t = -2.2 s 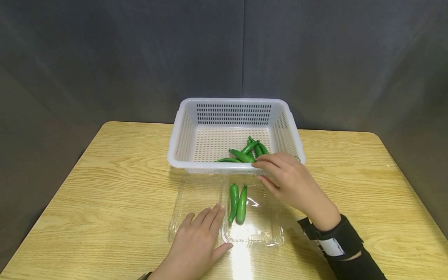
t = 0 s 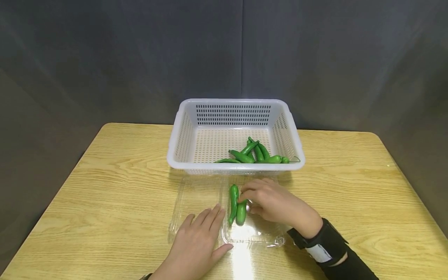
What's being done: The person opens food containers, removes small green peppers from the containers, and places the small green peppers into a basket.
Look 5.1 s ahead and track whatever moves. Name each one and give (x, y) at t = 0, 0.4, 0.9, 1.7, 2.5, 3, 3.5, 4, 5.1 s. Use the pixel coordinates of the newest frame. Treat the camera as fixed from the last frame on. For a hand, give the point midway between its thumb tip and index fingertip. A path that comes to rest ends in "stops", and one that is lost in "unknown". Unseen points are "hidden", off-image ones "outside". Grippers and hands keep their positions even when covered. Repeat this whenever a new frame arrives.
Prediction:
plump green pepper: (242, 207) (248, 210) (250, 211) (250, 209) (249, 205) (247, 192) (254, 173) (257, 167) (264, 161)
right hand: (245, 203) (247, 206) (249, 211) (249, 208) (251, 202) (246, 189) (252, 170) (256, 166) (263, 160)

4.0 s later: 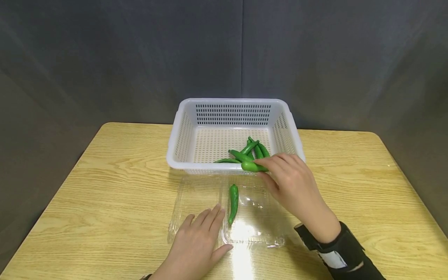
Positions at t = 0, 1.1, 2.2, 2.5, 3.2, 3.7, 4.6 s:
plump green pepper: (257, 167) (264, 161) (268, 158) (268, 158) (270, 160) (271, 158) (274, 156)
right hand: (256, 166) (264, 160) (267, 156) (267, 156) (263, 158) (258, 162) (241, 182)

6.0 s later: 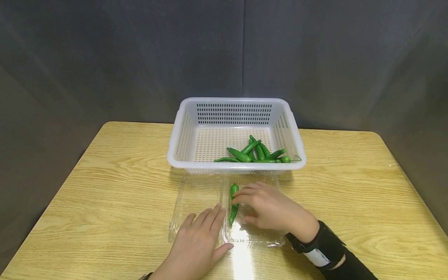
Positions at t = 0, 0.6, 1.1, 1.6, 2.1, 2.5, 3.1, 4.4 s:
slender curved green pepper: (234, 203) (235, 203) (237, 204) (245, 207) (246, 205) (246, 204) (247, 200) (238, 193)
right hand: (237, 208) (237, 209) (240, 203) (242, 205) (243, 204) (243, 201) (245, 197) (239, 190)

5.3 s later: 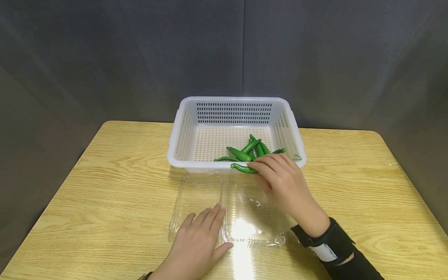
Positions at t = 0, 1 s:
slender curved green pepper: (248, 170) (266, 156)
right hand: (251, 167) (265, 155)

